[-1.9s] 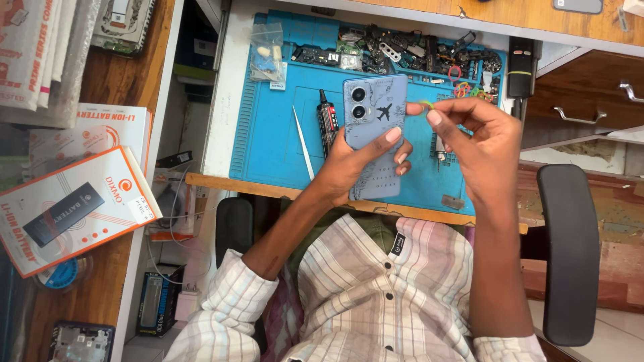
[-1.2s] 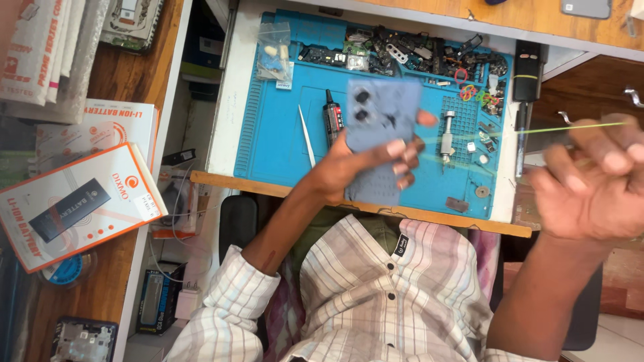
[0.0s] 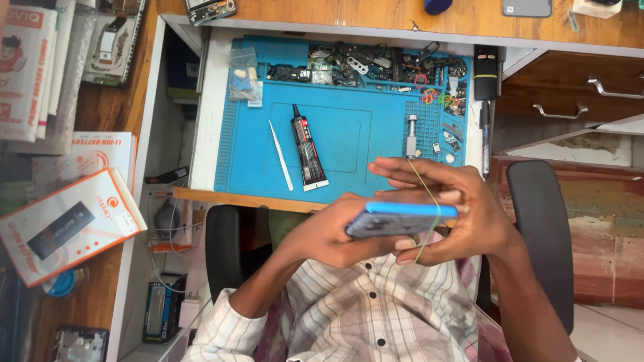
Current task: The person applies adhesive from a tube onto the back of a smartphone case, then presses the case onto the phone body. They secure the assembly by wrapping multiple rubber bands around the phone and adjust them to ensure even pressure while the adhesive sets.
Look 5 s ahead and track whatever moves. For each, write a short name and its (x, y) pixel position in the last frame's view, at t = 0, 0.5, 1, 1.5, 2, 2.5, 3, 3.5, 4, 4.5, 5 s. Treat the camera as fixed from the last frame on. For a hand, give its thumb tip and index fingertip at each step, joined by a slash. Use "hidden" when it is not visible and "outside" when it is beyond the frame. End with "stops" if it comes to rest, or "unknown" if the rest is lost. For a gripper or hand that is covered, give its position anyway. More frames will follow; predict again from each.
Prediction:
blue smartphone with airplane print: (401, 218) (379, 168) (366, 147) (354, 146) (354, 152) (341, 164) (331, 177) (357, 188) (376, 197) (360, 198) (357, 198)
green rubber band: (433, 209) (394, 164) (384, 146) (377, 158) (378, 168) (429, 144) (373, 134) stops
small SIM tray: (437, 148) (437, 148) (437, 148) (437, 148) (437, 148) (442, 149) (446, 150) (450, 152) (415, 166) (402, 174) (397, 171)
left hand: (402, 247)/(426, 219) (396, 154)/(406, 112) (378, 120)/(388, 109) (359, 115)/(358, 82) (353, 120)/(360, 109) (361, 151)/(367, 135) (343, 164)/(340, 124) (379, 184)/(385, 147) (401, 193)/(411, 177) (385, 193)/(393, 174) (381, 190)/(390, 169)
right hand: (402, 259)/(389, 168) (398, 239)/(380, 227) (419, 203)/(409, 172) (394, 205)/(397, 169) (382, 196)/(397, 154) (436, 146)/(423, 124) (430, 134)/(438, 119) (452, 158)/(455, 152) (425, 175)/(425, 166) (462, 153)/(463, 143) (444, 151)/(447, 142)

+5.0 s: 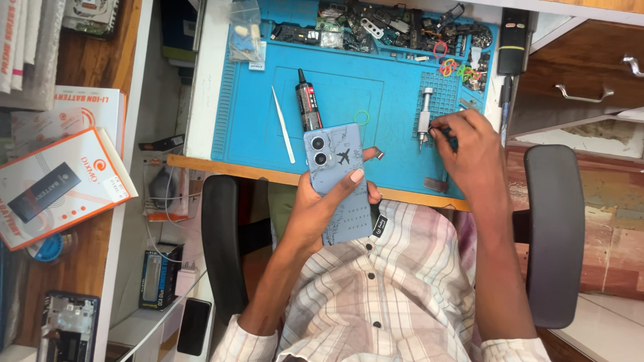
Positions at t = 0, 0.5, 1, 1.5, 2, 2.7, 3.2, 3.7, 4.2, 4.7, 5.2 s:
blue smartphone with airplane print: (339, 184) (344, 187) (341, 192) (339, 195) (332, 198) (338, 198) (335, 196) (335, 199) (320, 175) (336, 187) (321, 181)
small SIM tray: (380, 155) (388, 160) (388, 165) (382, 153) (375, 159) (376, 161) (373, 161) (375, 166) (369, 185) (374, 191) (364, 178)
tiny SIM card: (433, 130) (443, 150) (392, 156) (383, 152) hidden hidden hidden hidden hidden hidden hidden
left hand: (363, 175)/(374, 153) (370, 179)/(379, 157) (368, 186)/(380, 162) (358, 186)/(370, 158) (348, 191)/(358, 156) (354, 190)/(369, 162) (353, 190)/(364, 157) (351, 192)/(358, 150) (357, 189)/(351, 152) (365, 194)/(363, 163) (358, 182)/(346, 148)
right hand: (434, 133)/(437, 123) (454, 150)/(455, 146) (399, 163)/(400, 146) (387, 157)/(391, 152) (382, 165)/(384, 157) (381, 167)/(388, 159) (380, 166)/(381, 155) (379, 165)/(378, 155) (390, 183)/(363, 178) (382, 176)/(366, 190) (376, 175)/(366, 181)

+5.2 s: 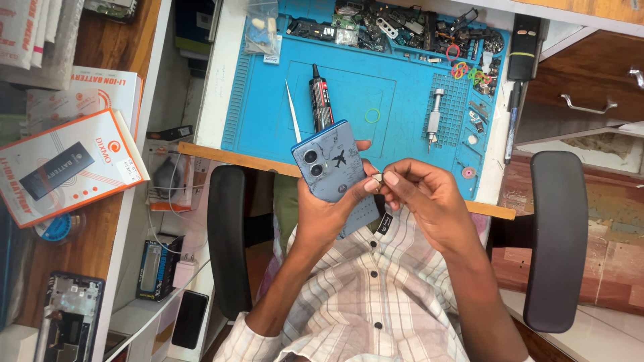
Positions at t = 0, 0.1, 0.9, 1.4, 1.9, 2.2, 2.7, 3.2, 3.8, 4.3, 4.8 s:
blue smartphone with airplane print: (337, 178) (337, 178) (339, 181) (337, 181) (343, 184) (343, 184) (338, 183) (309, 170) (310, 171) (313, 173) (311, 177)
small SIM tray: (379, 177) (379, 177) (379, 173) (371, 168) (380, 166) (379, 169) (378, 175) (375, 191) (366, 185) (364, 187) (367, 182)
left hand: (375, 180)/(363, 146) (374, 179)/(362, 147) (374, 172)/(364, 149) (368, 169)/(353, 145) (373, 170)/(356, 144) (373, 172)/(360, 142) (371, 174)/(356, 142) (301, 140)/(302, 112) (300, 142)/(300, 115) (304, 142)/(304, 118) (309, 144)/(308, 128)
right hand: (392, 175)/(380, 180) (394, 175)/(383, 178) (434, 141)/(438, 130) (404, 170)/(404, 146) (388, 173)/(389, 163) (384, 176)/(385, 163) (388, 178)/(390, 168) (387, 194)/(384, 187) (372, 196)/(376, 185) (370, 200)/(369, 193) (371, 192)/(365, 187)

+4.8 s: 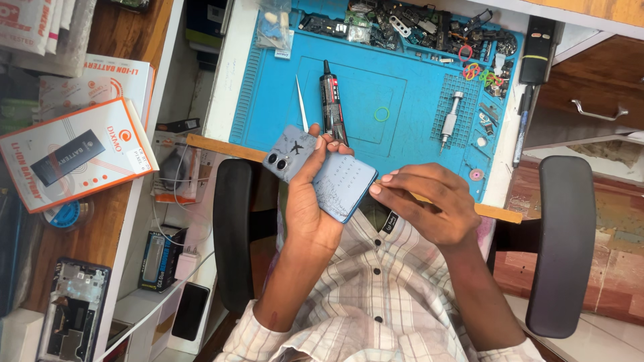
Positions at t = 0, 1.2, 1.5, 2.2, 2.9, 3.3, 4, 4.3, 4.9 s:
blue smartphone with airplane print: (320, 174) (328, 174) (329, 171) (336, 173) (346, 170) (350, 174) (246, 155) (326, 173) (349, 182)
green rubber band: (381, 115) (381, 115) (381, 115) (381, 115) (386, 111) (382, 155) (418, 171) (434, 178) (395, 188)
left hand: (319, 141)/(318, 125) (330, 142)/(325, 122) (335, 142)/(326, 117) (346, 146)/(336, 123) (377, 162)/(370, 137) (386, 170)/(381, 133) (288, 171)/(289, 115) (373, 188)/(362, 137) (383, 206)/(381, 157)
right hand: (380, 191)/(375, 186) (383, 193)/(382, 168) (386, 197)/(383, 172) (412, 179)/(400, 157) (396, 117)/(392, 110) (394, 154)/(393, 152) (578, 190)/(552, 164) (427, 167)/(423, 157) (404, 196)/(397, 191)

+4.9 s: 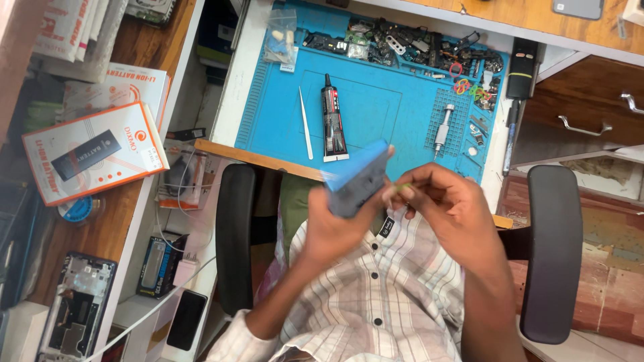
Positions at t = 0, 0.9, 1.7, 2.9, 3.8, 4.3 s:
blue smartphone with airplane print: (357, 181) (371, 207) (391, 279) (396, 243) (369, 205) (353, 176)
green rubber band: (401, 188) (513, 218) (415, 225) (441, 205) (398, 210) (373, 178)
left hand: (388, 205)/(388, 159) (390, 237)/(408, 197) (362, 287)/(418, 250) (369, 258)/(423, 208) (391, 233)/(410, 186) (364, 172)/(375, 109)
right hand: (408, 198)/(401, 193) (469, 239)/(485, 165) (407, 291)/(379, 213) (410, 273)/(409, 182) (390, 263)/(379, 217) (394, 246)/(369, 227)

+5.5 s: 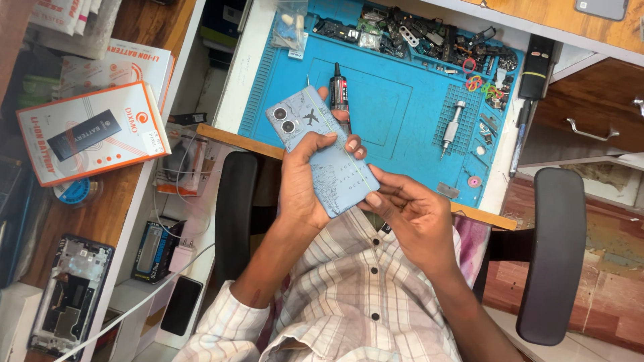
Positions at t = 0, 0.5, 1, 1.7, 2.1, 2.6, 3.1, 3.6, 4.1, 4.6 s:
blue smartphone with airplane print: (323, 151) (326, 148) (325, 150) (407, 203) (404, 197) (341, 165) (290, 160) (290, 160) (381, 195) (390, 201)
green rubber band: (340, 141) (344, 139) (333, 146) (414, 166) (403, 160) (332, 147) (249, 131) (249, 131) (352, 182) (359, 199)
pink rubber band: (470, 65) (470, 65) (470, 65) (470, 65) (467, 63) (402, 132) (363, 162) (401, 179) (435, 182) (421, 196)
left hand: (330, 138)/(325, 89) (330, 121)/(326, 85) (298, 125)/(315, 127) (402, 190)/(412, 160) (401, 184)/(409, 160) (389, 169)/(379, 132) (381, 167)/(377, 160) (358, 147)/(347, 153) (405, 199)/(411, 160) (411, 219)/(422, 191)
right hand: (372, 198)/(370, 170) (365, 206)/(377, 168) (385, 205)/(381, 182) (426, 153)/(414, 160) (464, 75)/(471, 65) (421, 144)/(418, 141) (393, 166)/(389, 160) (561, 191)/(523, 206) (405, 203)/(448, 109) (406, 242)/(404, 166)

